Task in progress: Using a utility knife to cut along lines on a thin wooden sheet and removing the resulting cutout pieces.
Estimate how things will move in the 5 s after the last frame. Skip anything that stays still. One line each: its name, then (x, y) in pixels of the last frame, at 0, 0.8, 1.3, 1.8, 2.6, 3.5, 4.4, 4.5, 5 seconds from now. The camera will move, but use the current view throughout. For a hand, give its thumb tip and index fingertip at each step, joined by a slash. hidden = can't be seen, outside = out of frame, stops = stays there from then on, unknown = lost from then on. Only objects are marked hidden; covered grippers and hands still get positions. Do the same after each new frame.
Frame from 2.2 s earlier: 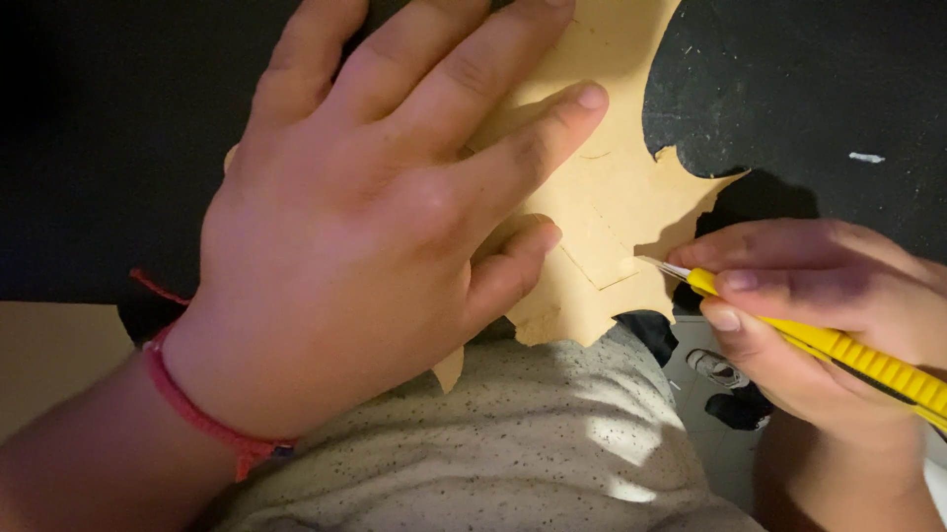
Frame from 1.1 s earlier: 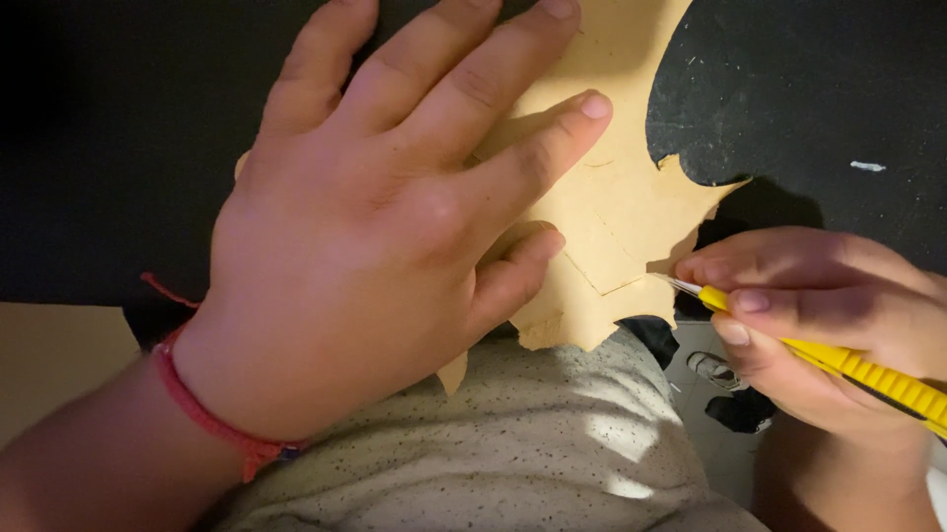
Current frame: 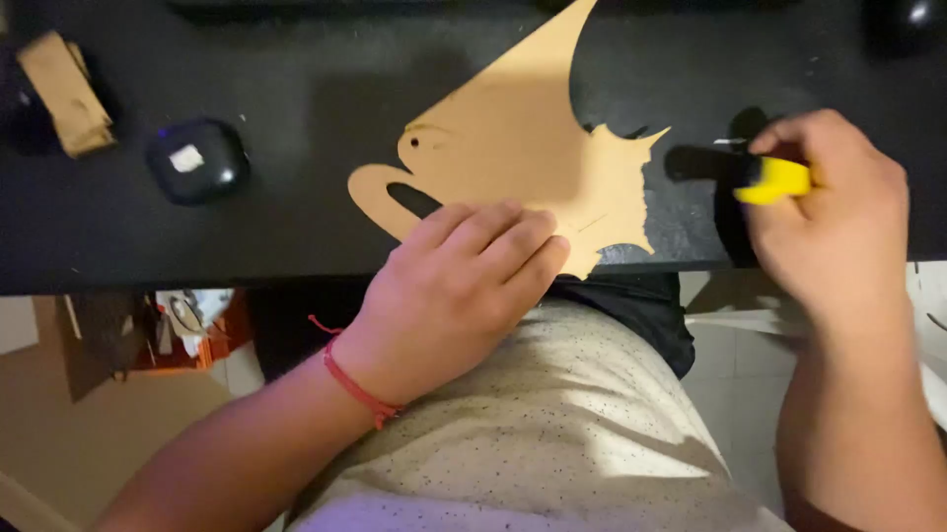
thin wooden sheet: (518, 166) (538, 373) (532, 401) (590, 402) (573, 416) (654, 356) (545, 202) (539, 201) (537, 192)
yellow utility knife: (777, 180) (767, 172) (767, 172) (767, 172) (767, 172) hidden (769, 150) (774, 152) (777, 287)
left hand: (534, 259)/(552, 249) (474, 343)/(509, 316) (555, 358)/(505, 360) (567, 377)/(520, 375) (566, 374)/(515, 383) outside (575, 363)/(522, 289) (527, 298)/(520, 279) (516, 261)/(550, 200)
right hand: (770, 194)/(761, 160) (654, 320)/(645, 299) (635, 348)/(595, 343) (649, 371)/(627, 370) (637, 384)/(629, 386) (721, 421)/(759, 459) (773, 198)/(800, 150) (781, 178)/(803, 144) (755, 305)/(738, 275)

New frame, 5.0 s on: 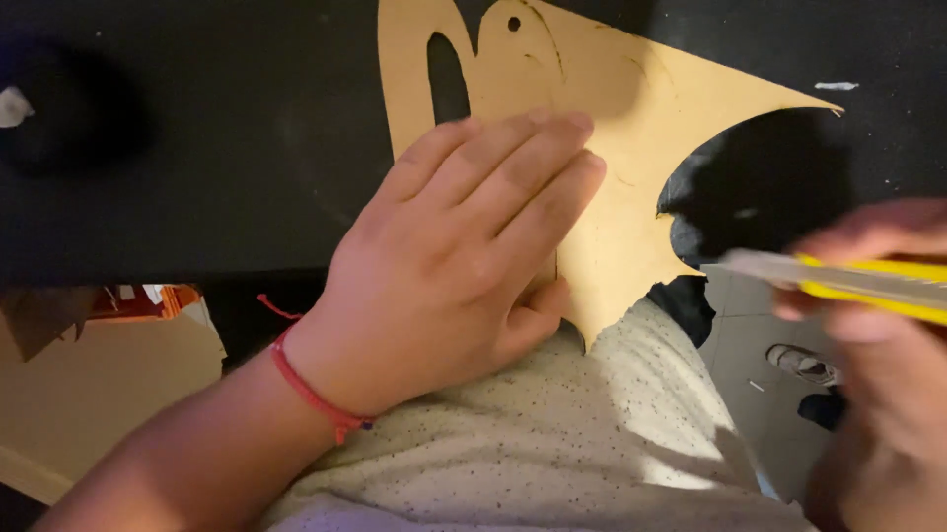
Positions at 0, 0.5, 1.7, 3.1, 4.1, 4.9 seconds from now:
thin wooden sheet: (570, 155) (574, 159) (510, 185) (520, 182) stops
yellow utility knife: (880, 285) (768, 321) (724, 264) (722, 301) (720, 326) (723, 350)
left hand: (534, 254)/(590, 169) (505, 168)/(562, 18) (452, 196)/(462, 58) (486, 210)/(473, 60) stops
right hand: (839, 303)/(810, 254) (668, 268)/(711, 235) (612, 213)/(639, 194) (631, 261)/(647, 228) (637, 275)/(655, 254) (640, 301)/(654, 277)

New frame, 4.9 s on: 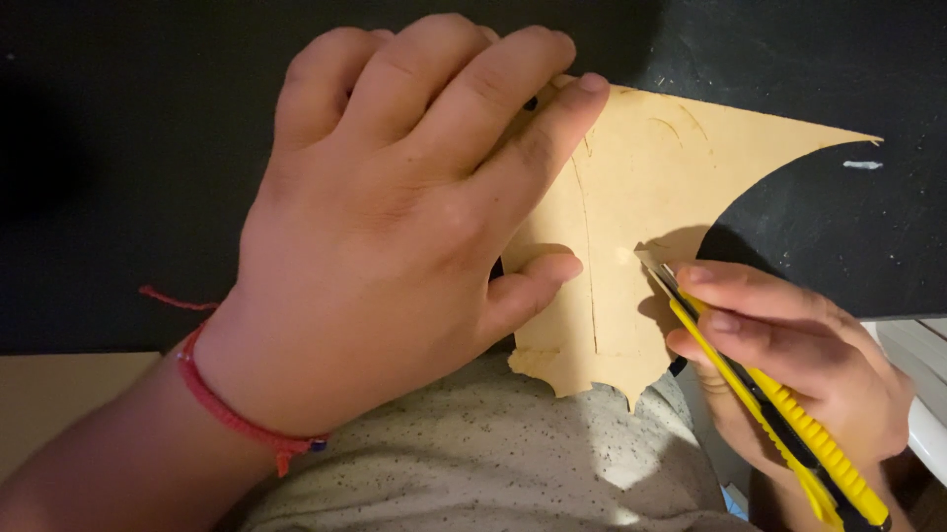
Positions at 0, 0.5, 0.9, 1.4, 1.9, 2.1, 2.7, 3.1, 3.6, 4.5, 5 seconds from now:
thin wooden sheet: (607, 219) (606, 219) (605, 219) (601, 224) (606, 233) (610, 236) (613, 238) (619, 258) (614, 329) (585, 464) (605, 479)
yellow utility knife: (769, 402) (767, 413) (763, 426) (761, 431) (768, 453) (767, 456) (760, 470) outside outside stops
left hand: (560, 239)/(587, 91) (558, 243)/(583, 94) (561, 254)/(583, 90) (549, 238)/(581, 99) (560, 264)/(583, 103) (573, 277)/(592, 103) (563, 267)/(595, 106) (558, 265)/(606, 133) (549, 289)/(592, 249) (571, 502)/(530, 414) (612, 531)/(579, 417)
right hand: (671, 332)/(695, 315) (670, 369)/(705, 326) (694, 400)/(705, 339) (683, 411)/(709, 351) (676, 373)/(704, 360) (674, 376)/(702, 359) (693, 397)/(698, 365) outside (761, 397)/(736, 315) (674, 459)/(627, 379) (746, 499)/(673, 391)

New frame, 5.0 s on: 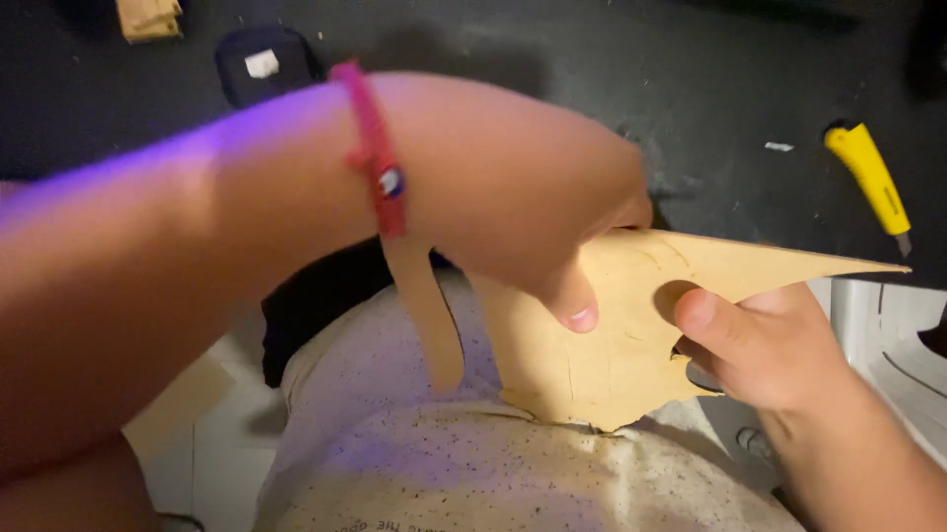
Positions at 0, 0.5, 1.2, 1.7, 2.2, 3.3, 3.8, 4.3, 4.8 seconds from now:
thin wooden sheet: (592, 322) (613, 372) (628, 317) (587, 240) (569, 187) stops
yellow utility knife: (872, 182) (872, 182) (872, 182) (858, 172) (887, 200) (732, 141) (721, 141) (723, 144) (722, 150)
left hand: (595, 326)/(570, 272) (702, 309)/(584, 307) (606, 219)/(535, 261) (563, 136)/(508, 168) (469, 239)/(545, 171) (524, 208)/(564, 164) (519, 210)/(561, 162) (519, 211)/(560, 163) (519, 223)/(562, 166)
right hand: (686, 306)/(639, 279) (792, 326)/(694, 334) outside/(768, 284) (849, 199)/(885, 181) (908, 163)/(891, 151) (678, 155)/(676, 142) (659, 155)/(656, 145) (663, 153)/(664, 145) (659, 152)/(666, 148)

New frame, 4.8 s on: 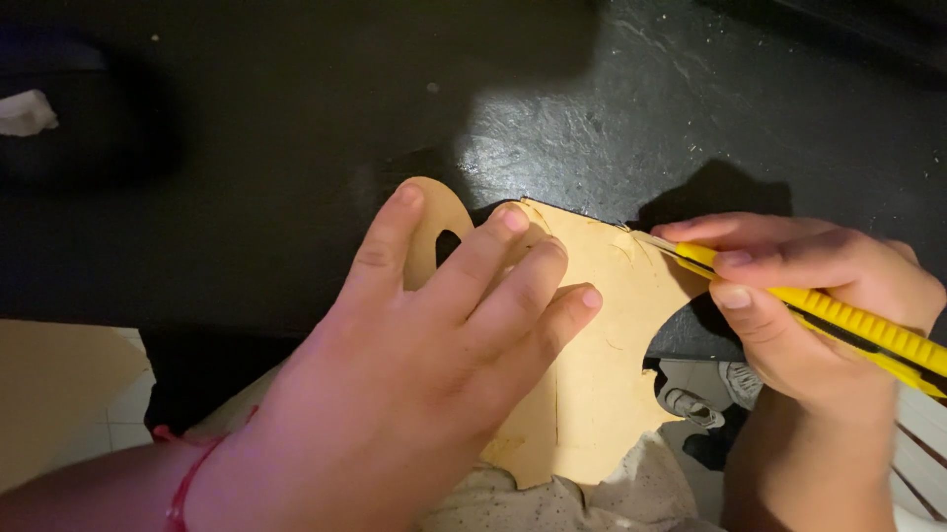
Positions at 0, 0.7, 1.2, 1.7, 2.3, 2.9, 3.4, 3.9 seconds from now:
yellow utility knife: (814, 306) (879, 324) (822, 340) (817, 351) (815, 363) (795, 382) (803, 387) (811, 381)
right hand: (719, 284)/(726, 274) (844, 322)/(844, 293) (742, 304)/(740, 290) (741, 315)/(740, 297) (741, 328)/(732, 305) (730, 328)/(722, 312) (732, 337)/(727, 323) (740, 338)/(741, 322)

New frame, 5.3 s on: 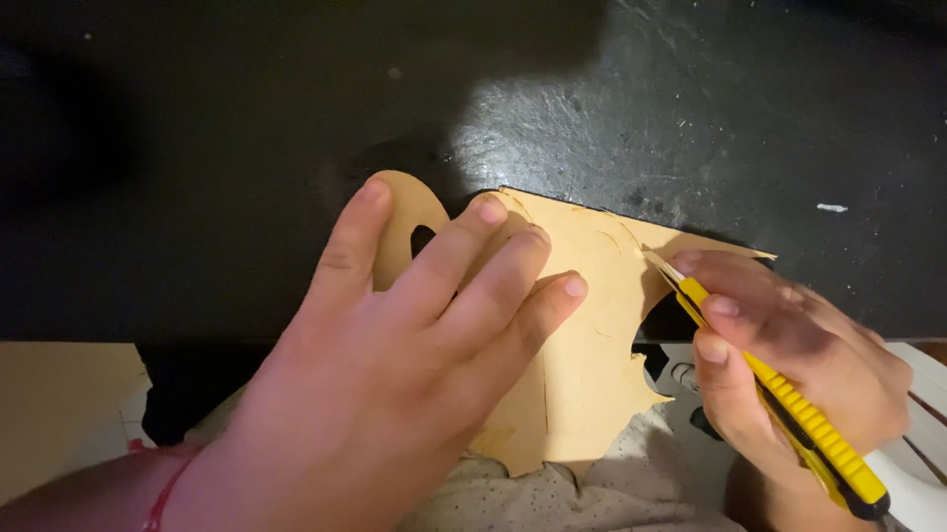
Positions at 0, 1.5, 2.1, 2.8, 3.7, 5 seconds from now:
thin wooden sheet: (570, 318) (574, 318) (573, 317) (571, 316) (568, 316) (589, 337)
yellow utility knife: (771, 381) (756, 382) (749, 392) (747, 394) (749, 411) hidden
left hand: (488, 353)/(560, 278) (481, 343)/(561, 282) (483, 333)/(560, 280) (485, 335)/(556, 280) (492, 338)/(556, 279) (465, 326)/(577, 287)
right hand: (704, 317)/(704, 306) (729, 372)/(738, 333) (720, 380)/(725, 342) (715, 382)/(722, 340) (701, 365)/(694, 323) unknown

